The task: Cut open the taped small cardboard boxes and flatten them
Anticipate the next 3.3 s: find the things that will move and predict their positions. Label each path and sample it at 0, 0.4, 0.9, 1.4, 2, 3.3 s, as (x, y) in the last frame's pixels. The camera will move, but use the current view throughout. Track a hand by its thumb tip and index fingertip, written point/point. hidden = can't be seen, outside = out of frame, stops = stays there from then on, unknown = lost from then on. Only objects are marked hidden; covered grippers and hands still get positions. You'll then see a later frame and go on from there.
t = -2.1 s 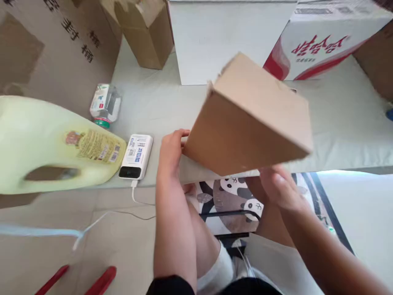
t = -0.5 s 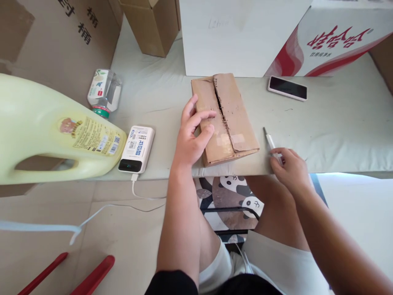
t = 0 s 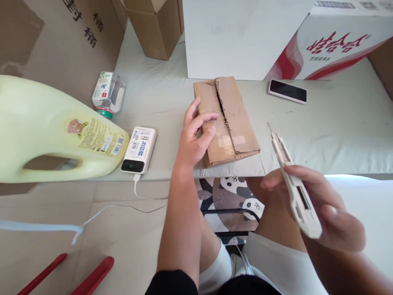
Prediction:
small brown cardboard box: (227, 120) (225, 120) (227, 121) (227, 121) (231, 119) (220, 111)
white utility knife: (295, 184) (274, 186) (258, 187) (302, 176) (266, 144) (266, 144)
left hand: (215, 125)/(217, 120) (215, 126)/(216, 119) (219, 126)/(220, 120) (216, 125)/(218, 120) (240, 170)/(235, 117) (194, 124)/(195, 123)

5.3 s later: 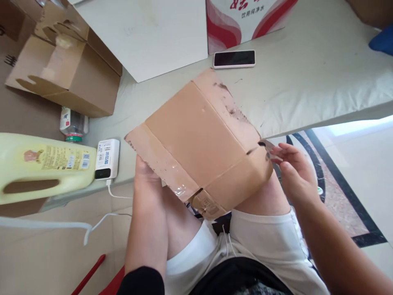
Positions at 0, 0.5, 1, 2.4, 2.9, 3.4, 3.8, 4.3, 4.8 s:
small brown cardboard box: (200, 146) (253, 170) hidden hidden hidden hidden hidden hidden hidden
white utility knife: hidden hidden hidden hidden hidden hidden (269, 147) (238, 143) (172, 144)
left hand: (159, 139)/(165, 135) (204, 137)/(210, 137) (205, 130)/(202, 121) (207, 131)/(201, 122) (204, 132)/(199, 122) (207, 132)/(200, 121) (207, 130)/(204, 121) (196, 125)/(200, 124) (168, 122)/(170, 121)
right hand: (281, 160)/(274, 148) (301, 185)/(288, 186) unknown

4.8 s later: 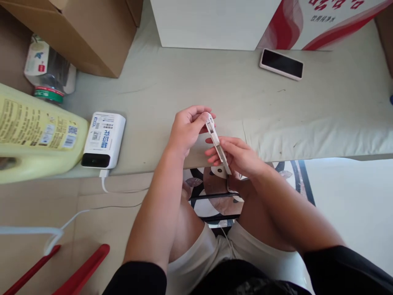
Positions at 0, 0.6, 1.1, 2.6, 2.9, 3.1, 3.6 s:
white utility knife: (217, 144) (223, 110) (222, 112) hidden hidden hidden hidden
small brown cardboard box: (89, 33) (89, 33) (89, 33) (89, 33) (81, 0) (145, 56) (195, 141)
left hand: (209, 113)/(211, 112) (196, 109)/(197, 107) (189, 117)/(190, 115) (140, 101)/(143, 107) (112, 104)/(126, 102) (65, 122)/(62, 118) (84, 80)/(116, 75)
right hand: (213, 143)/(205, 143) (255, 120)/(231, 110) (210, 112)/(207, 119) (53, 38)/(35, 29) (52, 33)/(34, 19) (122, 41)/(123, 37) (259, 159)/(266, 164)

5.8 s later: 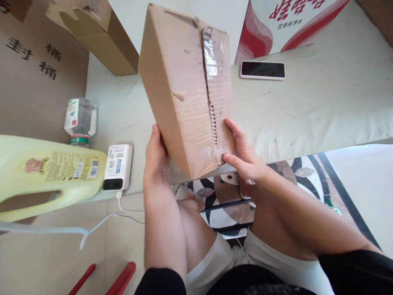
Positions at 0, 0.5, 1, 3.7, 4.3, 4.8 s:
white utility knife: hidden hidden (205, 129) (247, 183) (246, 183) (244, 180)
small brown cardboard box: (187, 90) (192, 120) (172, 147) (190, 138) stops
right hand: (222, 158)/(218, 120) (230, 157)/(218, 122) (216, 158)/(198, 136) (252, 201)/(256, 211) (255, 199)/(253, 213) (255, 197)/(251, 210)

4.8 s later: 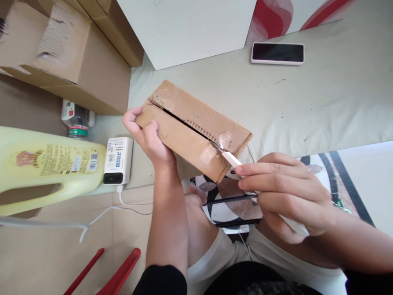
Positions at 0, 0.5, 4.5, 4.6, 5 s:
white utility knife: (255, 182) (265, 186) (275, 116) (275, 116) hidden
small brown cardboard box: (192, 131) (193, 131) (180, 128) (198, 119) (218, 106)
right hand: (267, 201)/(262, 216) (272, 202)/(272, 216) (246, 147)/(236, 144) (248, 147)/(239, 140) (246, 141)/(248, 123)

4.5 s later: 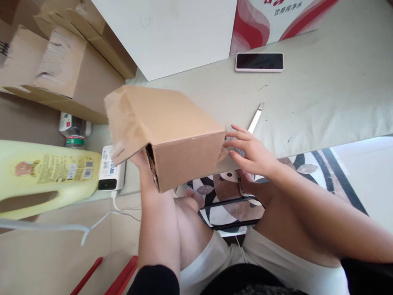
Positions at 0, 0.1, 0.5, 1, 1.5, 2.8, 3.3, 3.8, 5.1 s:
small brown cardboard box: (169, 135) (185, 127) (202, 114) (200, 107) (206, 105) (196, 134) (177, 124) (184, 104) hidden
right hand: (231, 151)/(223, 148) (233, 151)/(225, 144) (231, 146)/(233, 128) (234, 135)/(244, 118) (251, 121)/(244, 131) (266, 113)/(256, 122) (244, 121)/(249, 115) (234, 137)/(237, 144) unknown

